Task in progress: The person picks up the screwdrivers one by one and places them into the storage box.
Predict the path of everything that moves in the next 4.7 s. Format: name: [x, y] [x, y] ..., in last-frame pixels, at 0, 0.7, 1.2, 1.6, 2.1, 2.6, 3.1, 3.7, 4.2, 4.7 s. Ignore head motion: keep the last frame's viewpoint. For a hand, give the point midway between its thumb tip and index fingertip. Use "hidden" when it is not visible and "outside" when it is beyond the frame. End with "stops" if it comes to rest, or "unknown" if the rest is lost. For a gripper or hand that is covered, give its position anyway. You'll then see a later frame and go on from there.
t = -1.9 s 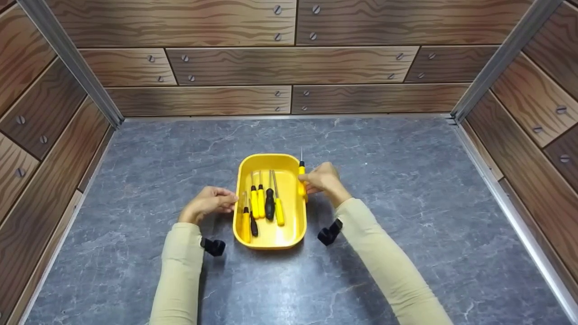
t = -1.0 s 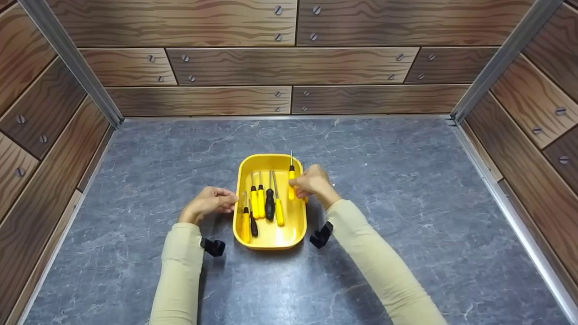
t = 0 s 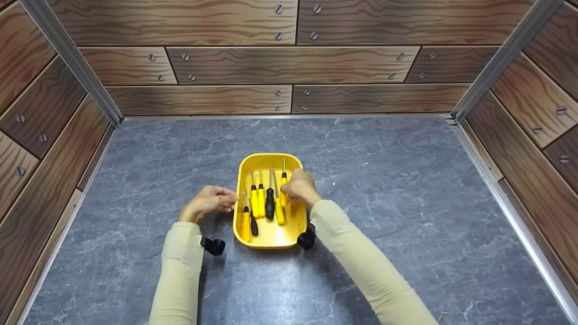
yellow screwdriver with black collar: [284, 184] [283, 187] [282, 190] [281, 192] [281, 193] [285, 196] [293, 196] stops
right hand: [298, 192] [292, 195] [292, 198] [292, 198] [292, 200] [292, 202] [296, 195] [303, 190] [310, 187] [316, 189]

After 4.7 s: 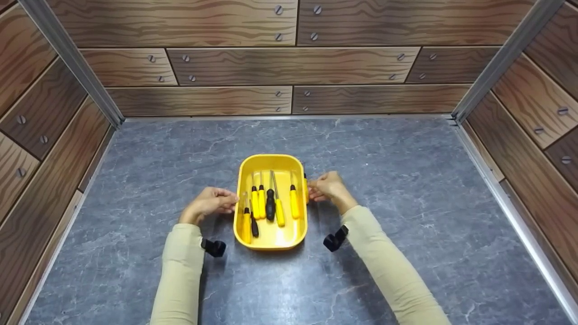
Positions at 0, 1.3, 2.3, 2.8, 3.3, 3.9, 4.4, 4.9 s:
yellow screwdriver with black collar: [306, 184] [306, 185] [307, 185] [309, 183] [312, 180] [314, 176] [312, 171] [300, 176]

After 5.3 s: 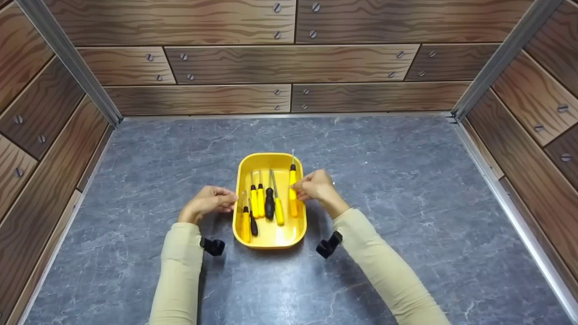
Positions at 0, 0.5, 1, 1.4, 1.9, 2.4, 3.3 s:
yellow screwdriver with black collar: [293, 178] [280, 184] [269, 191] [267, 193] stops
right hand: [301, 192] [290, 199] [280, 204] stops

